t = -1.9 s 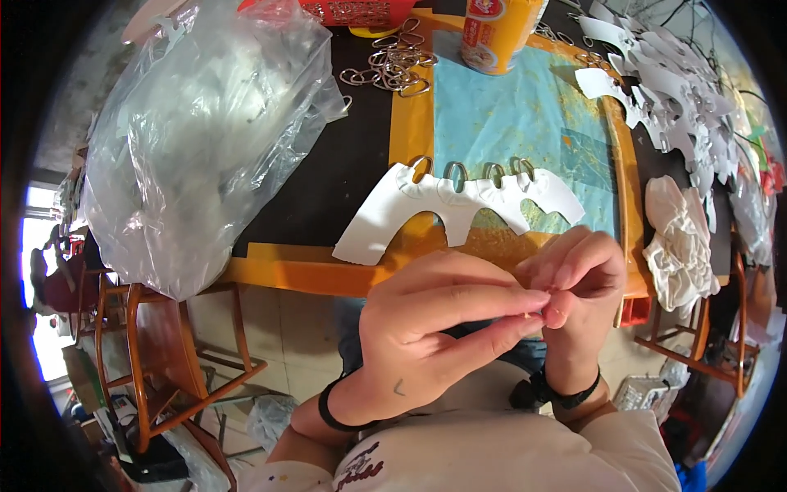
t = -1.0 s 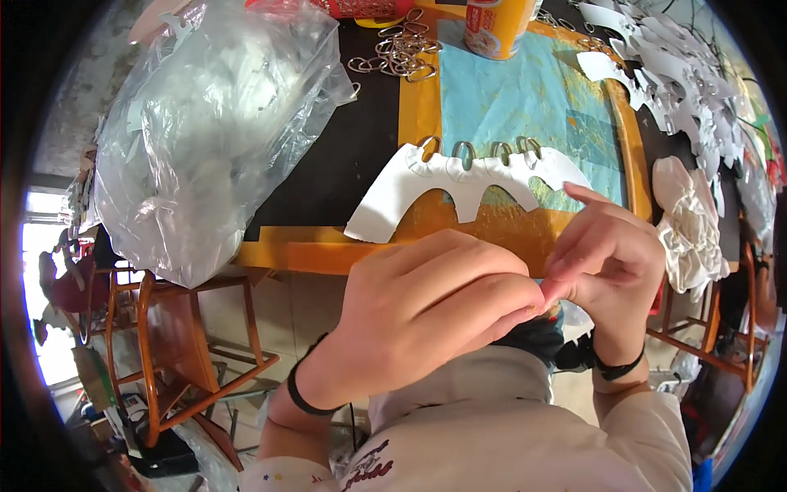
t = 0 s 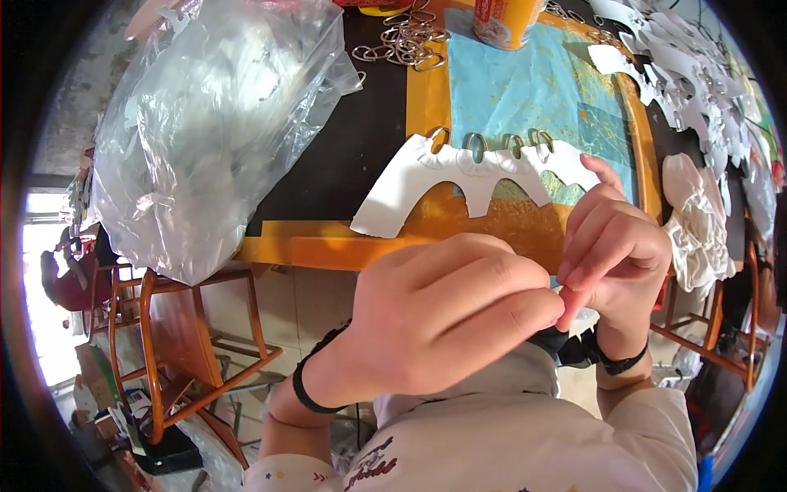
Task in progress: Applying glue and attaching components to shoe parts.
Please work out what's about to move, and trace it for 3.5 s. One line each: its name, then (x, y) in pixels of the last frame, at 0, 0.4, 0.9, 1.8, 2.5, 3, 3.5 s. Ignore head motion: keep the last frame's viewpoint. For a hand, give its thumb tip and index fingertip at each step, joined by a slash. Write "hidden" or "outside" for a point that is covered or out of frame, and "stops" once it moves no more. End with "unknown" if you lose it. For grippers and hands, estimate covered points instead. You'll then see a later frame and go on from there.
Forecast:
left hand: (535, 323)/(544, 303) (508, 291)/(521, 283) (584, 301)/(601, 278) (571, 282)/(560, 269) (548, 268)/(553, 254) (550, 264)/(555, 243) (544, 254)/(547, 242)
right hand: (549, 313)/(582, 286) (535, 302)/(566, 281) (637, 309)/(574, 269) (581, 262)/(580, 258) (555, 266)/(582, 259) (572, 249)/(591, 253) (555, 250)/(583, 257)

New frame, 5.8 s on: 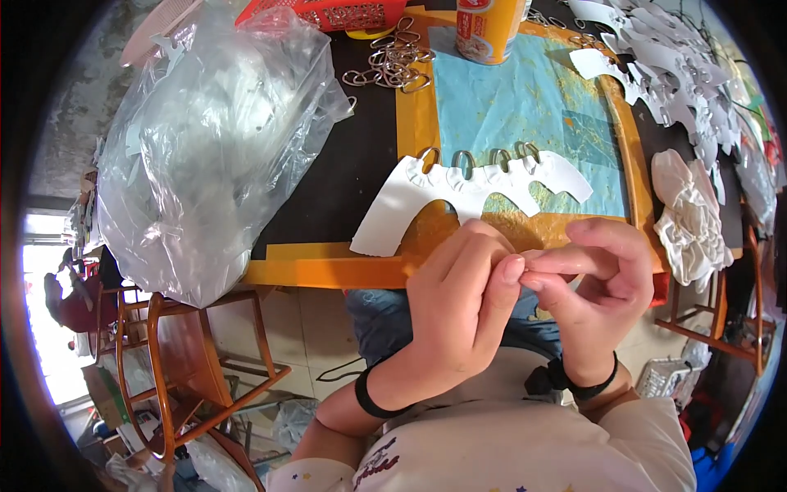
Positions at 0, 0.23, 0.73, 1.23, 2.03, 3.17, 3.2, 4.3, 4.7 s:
left hand: (522, 257)/(506, 272) (515, 248)/(491, 260) (510, 246)/(486, 256) (513, 241)/(490, 253) (515, 246)/(491, 255) (520, 264)/(537, 222) (517, 258)/(534, 217) (505, 283)/(519, 257) (508, 282)/(498, 248)
right hand: (527, 288)/(580, 241) (524, 270)/(569, 223) (532, 258)/(593, 226) (527, 262)/(585, 229) (536, 269)/(591, 235) (538, 261)/(556, 214) (538, 259)/(554, 213) (543, 280)/(550, 234) (553, 273)/(517, 228)

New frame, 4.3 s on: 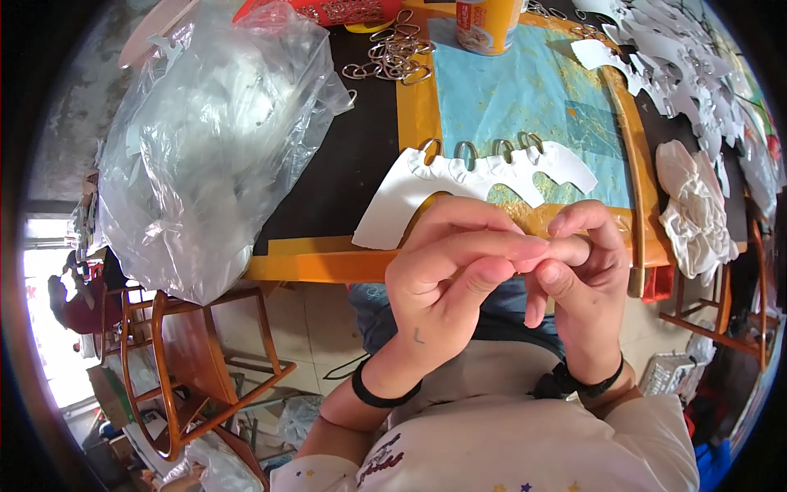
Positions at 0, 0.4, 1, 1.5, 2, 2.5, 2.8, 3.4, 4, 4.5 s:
left hand: (509, 275)/(523, 248) (512, 274)/(501, 240) (502, 262)/(504, 237) (484, 262)/(471, 244) (372, 344)/(378, 336) (318, 345)/(474, 259) (334, 376)/(485, 292) (341, 456)/(518, 369) (509, 395)/(510, 360) (491, 374)/(518, 324)
right hand: (548, 272)/(554, 225) (558, 264)/(521, 219) (547, 284)/(537, 225) (540, 288)/(525, 232) (551, 288)/(535, 289) (518, 315)/(520, 296) (517, 343)/(536, 322) (517, 391)/(515, 391) (514, 357)/(503, 339) (497, 343)/(485, 331)

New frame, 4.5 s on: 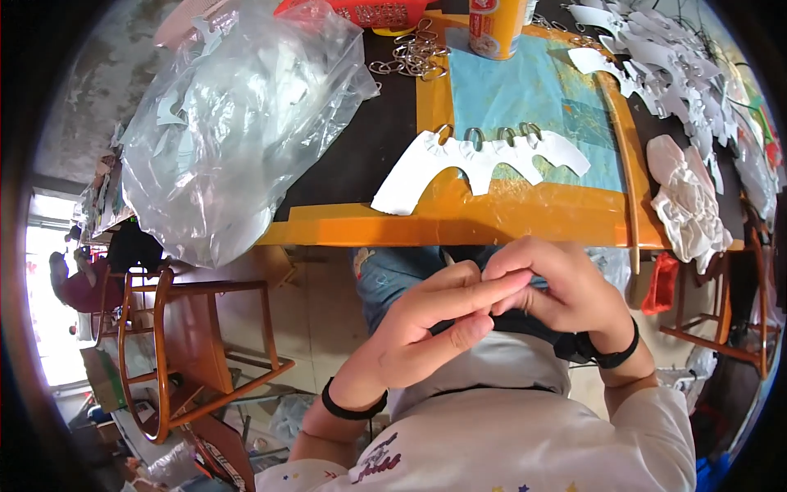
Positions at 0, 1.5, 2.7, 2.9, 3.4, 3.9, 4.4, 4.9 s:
white shoe piece with metal rings: (480, 161) (490, 161) (451, 196) (445, 190) (485, 210) (559, 180) (655, 55) (672, 59)
left hand: (497, 326)/(522, 276) (442, 162)/(416, 159) (394, 178)/(364, 138) (395, 167)/(375, 126) (456, 180)/(449, 168) (563, 168)/(549, 150) (439, 163)/(444, 146) (153, 154)/(153, 142)
right hand: (502, 302)/(492, 284) (543, 177)/(563, 127) (522, 225)/(519, 205) (526, 224)/(519, 225) (558, 232)/(550, 198) (585, 215)/(574, 176) (691, 78)/(673, 41) (692, 67)/(680, 34)

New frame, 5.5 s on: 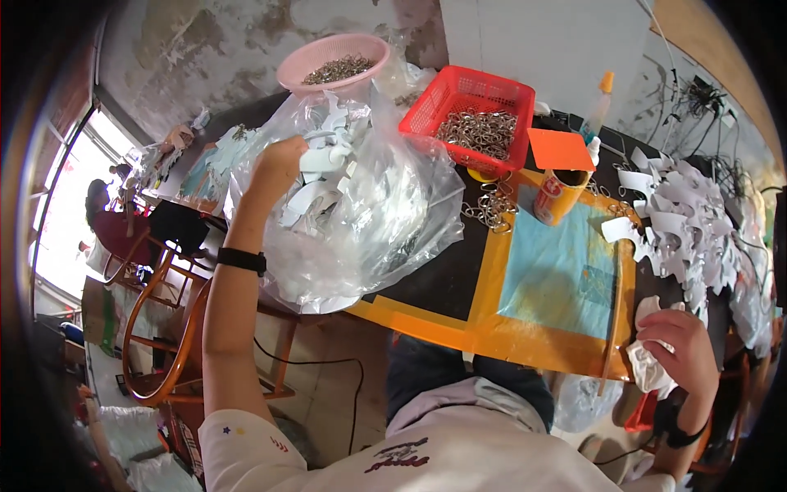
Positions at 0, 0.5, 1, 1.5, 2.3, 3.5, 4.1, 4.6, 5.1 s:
white notched shoe piece: (322, 160) (508, 193) (542, 321) (537, 314) (569, 305) (559, 309) stops
wooden glue brush: (616, 314) (616, 314) (616, 314) (616, 314) (626, 312) (701, 190) (624, 147) (639, 146) (662, 159)
left hand: (302, 148)/(302, 148) (419, 188)/(435, 167) (506, 386)/(510, 383) (501, 381)/(513, 366) (535, 338)/(551, 310) (510, 319)/(521, 305) stops
right hand: (646, 348)/(646, 337) (630, 320)/(599, 307) (565, 332)/(571, 306) (618, 335)/(641, 315) (626, 344)/(624, 341) (739, 177)/(722, 178) (607, 148)/(608, 154) (661, 125)/(649, 135) (690, 138)/(677, 144)

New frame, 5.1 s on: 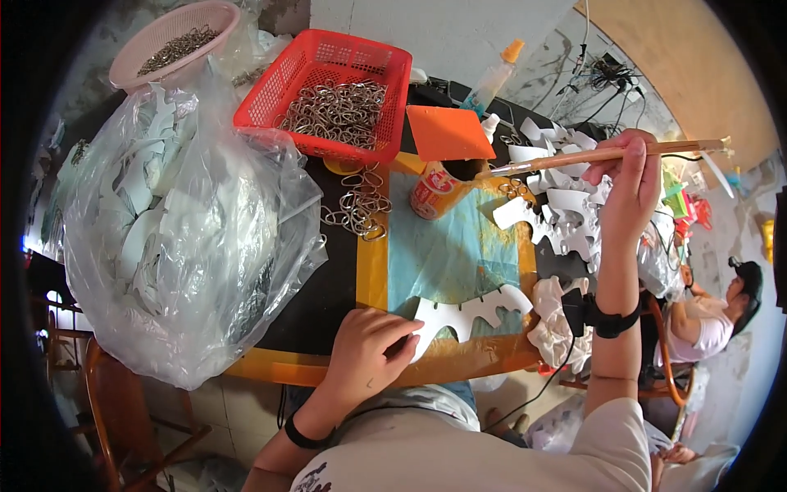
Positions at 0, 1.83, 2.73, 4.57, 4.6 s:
white notched shoe piece: (461, 316) (466, 334) stops
wooden glue brush: (596, 156) (514, 382) (522, 382) (546, 344) (548, 344)
left hand: (414, 338)/(418, 328) (419, 366)/(427, 362) (418, 365)/(427, 363) (420, 362)/(428, 348) (420, 361)/(429, 342)
right hand: (637, 140)/(615, 140) (526, 384)/(520, 379) (532, 379)/(525, 378) (567, 369)/(566, 339) (572, 369)/(570, 336)

